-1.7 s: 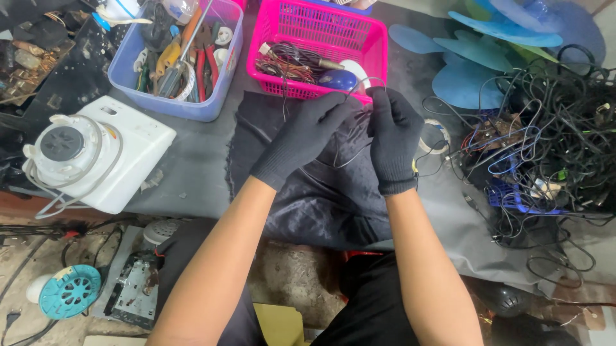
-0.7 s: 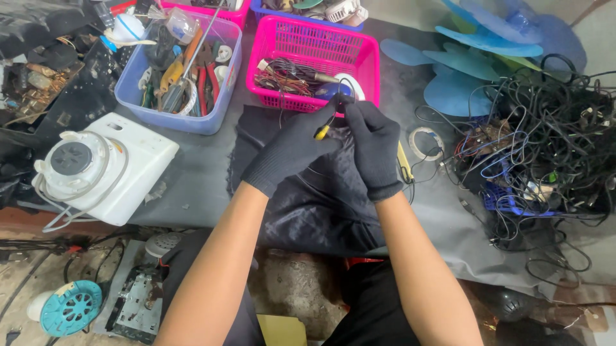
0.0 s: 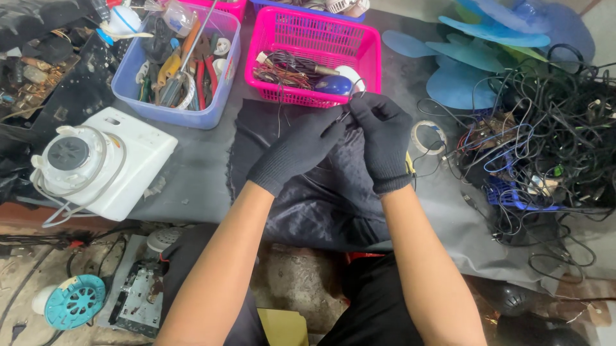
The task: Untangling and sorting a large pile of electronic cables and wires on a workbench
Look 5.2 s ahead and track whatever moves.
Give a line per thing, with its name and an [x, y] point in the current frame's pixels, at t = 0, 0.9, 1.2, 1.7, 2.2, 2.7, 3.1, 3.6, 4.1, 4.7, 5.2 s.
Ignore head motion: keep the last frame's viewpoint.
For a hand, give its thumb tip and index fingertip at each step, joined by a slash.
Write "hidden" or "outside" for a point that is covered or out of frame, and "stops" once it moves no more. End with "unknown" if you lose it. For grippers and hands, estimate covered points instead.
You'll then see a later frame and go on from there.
thin black cable with yellow RCA plugs: [350, 104] [349, 102] [355, 111] [355, 108] [359, 110] [371, 114] [379, 118] [340, 112] [326, 116] [332, 120] [332, 118]
left hand: [342, 127]/[347, 122] [340, 125]/[341, 130] [349, 129]/[354, 127] [350, 120]/[350, 135] [340, 132]/[339, 139] [336, 126]/[330, 140] [343, 142]/[338, 152] [333, 117]/[332, 118] [315, 106]/[324, 112] [327, 126]/[316, 130] [331, 129]/[327, 125]
right hand: [349, 100]/[351, 102] [346, 106]/[346, 95] [352, 100]/[349, 109] [356, 99]/[348, 109] [367, 98]/[357, 91] [382, 97]/[372, 93] [394, 94]/[382, 93] [342, 112]/[345, 102] [339, 125]/[335, 113] [343, 120]/[347, 97] [329, 142]/[331, 121]

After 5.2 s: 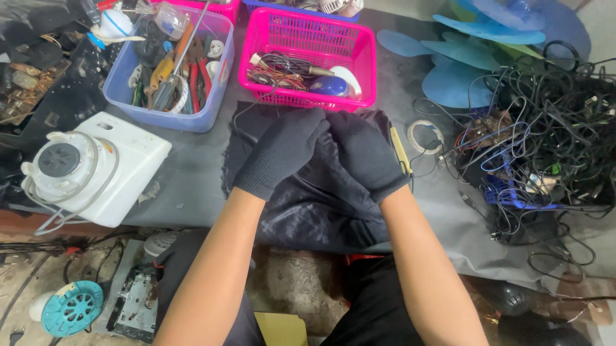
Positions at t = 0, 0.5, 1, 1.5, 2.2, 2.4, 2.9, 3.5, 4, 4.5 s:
thin black cable with yellow RCA plugs: [326, 117] [325, 118] [327, 116] [335, 106] [330, 126] [327, 126] [313, 134] [324, 107] [307, 107] [309, 105]
left hand: [325, 128]/[322, 124] [326, 127]/[323, 127] [322, 113]/[320, 125] [328, 118]/[328, 115] [342, 114]/[338, 102] [342, 102]/[340, 94] [332, 102]/[326, 106] [342, 104]/[343, 102] [323, 96]/[325, 96] [320, 99]/[318, 74]
right hand: [323, 142]/[325, 120] [317, 133]/[320, 121] [320, 127]/[320, 113] [345, 110]/[343, 118] [330, 103]/[332, 129] [330, 99]/[322, 134] [309, 117]/[305, 126] [318, 121]/[314, 132] [296, 119]/[298, 124] [299, 117]/[301, 122]

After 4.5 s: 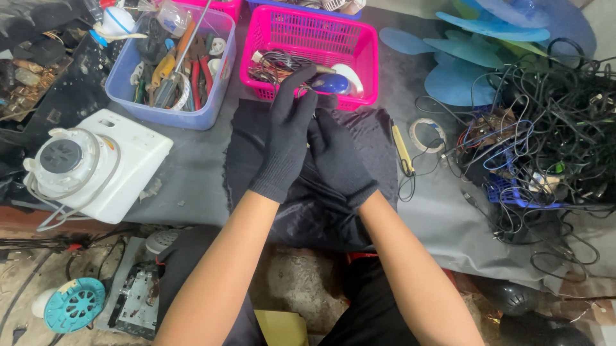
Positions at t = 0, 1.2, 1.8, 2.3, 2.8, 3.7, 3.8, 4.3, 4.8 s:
thin black cable with yellow RCA plugs: [310, 104] [322, 111] [370, 112] [384, 108] [392, 103] [329, 107] [325, 108] [320, 111] [327, 120]
left hand: [321, 98]/[319, 73] [326, 90]/[336, 103] [367, 138]/[357, 109] [363, 152]/[355, 147] [356, 151]/[351, 156] [331, 111]/[321, 118] [330, 105]/[324, 116] [322, 104]/[328, 90] [342, 135]/[330, 125]
right hand: [300, 115]/[302, 121] [313, 125]/[316, 129] [377, 90]/[366, 89] [390, 93]/[388, 84] [405, 86]/[391, 92] [339, 120]/[332, 103] [337, 119]/[328, 100] [325, 128]/[329, 117] [329, 135]/[333, 119]

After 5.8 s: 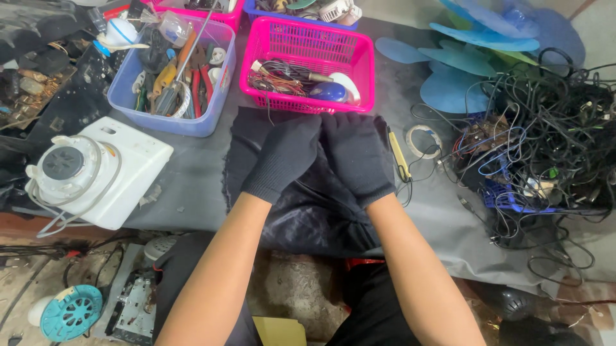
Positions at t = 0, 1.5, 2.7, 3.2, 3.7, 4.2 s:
thin black cable with yellow RCA plugs: [321, 121] [329, 119] [341, 110] [340, 110] [338, 111] [322, 157]
left hand: [325, 130]/[318, 130] [326, 112]/[327, 107] [339, 113]/[343, 101] [335, 112]/[332, 92] [334, 112]/[328, 95] [341, 109]/[344, 92]
right hand: [322, 142]/[325, 121] [325, 135]/[332, 123] [327, 113]/[333, 133] [324, 119]/[328, 130] [324, 117]/[324, 128] [323, 121]/[320, 124]

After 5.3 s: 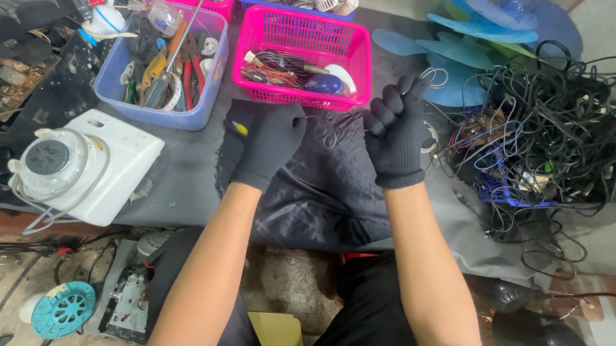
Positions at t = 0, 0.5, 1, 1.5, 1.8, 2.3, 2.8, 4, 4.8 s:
thin black cable with yellow RCA plugs: [390, 108] [391, 127] [384, 108] [384, 105] [356, 108] [326, 106] [329, 109] [324, 112] [311, 105]
left hand: [301, 117]/[296, 128] [287, 105]/[288, 115] [340, 129]/[340, 126] [352, 137]/[349, 135] [330, 121]/[323, 116] [322, 114]/[319, 116] [327, 101]/[319, 72] [323, 117]/[313, 112] [298, 130]/[303, 118]
right hand: [424, 78]/[407, 95] [468, 83]/[450, 95] [434, 80]/[410, 100] [425, 78]/[402, 101] [369, 80]/[356, 104] [322, 111]/[325, 119] [325, 124]/[331, 121] [323, 122]/[328, 111] [312, 128]/[312, 96]

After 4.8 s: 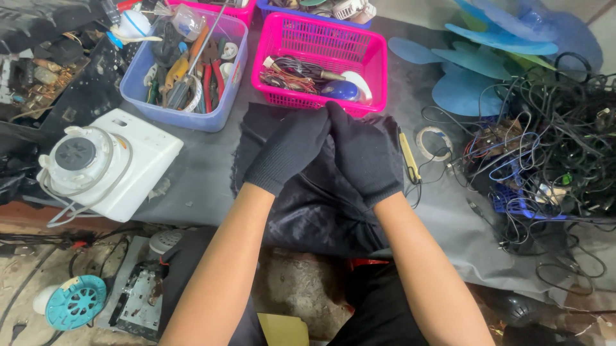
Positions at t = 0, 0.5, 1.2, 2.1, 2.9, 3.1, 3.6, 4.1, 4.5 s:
thin black cable with yellow RCA plugs: [327, 111] [342, 115] [344, 113] [362, 114] [367, 118] [364, 115] [354, 116] [380, 125] [385, 127]
left hand: [313, 135]/[319, 123] [336, 117]/[327, 125] [331, 102]/[334, 103] [343, 126]/[356, 104] [358, 123]/[358, 103] [361, 112]/[355, 102] [347, 109]/[345, 108] [371, 130]/[364, 115] [375, 158]/[366, 147]
right hand: [328, 133]/[330, 102] [331, 136]/[339, 131] [338, 114]/[344, 136] [357, 102]/[350, 131] [364, 102]/[362, 128] [353, 112]/[357, 125] [345, 126]/[354, 120] [387, 94]/[355, 112] [421, 92]/[393, 116]

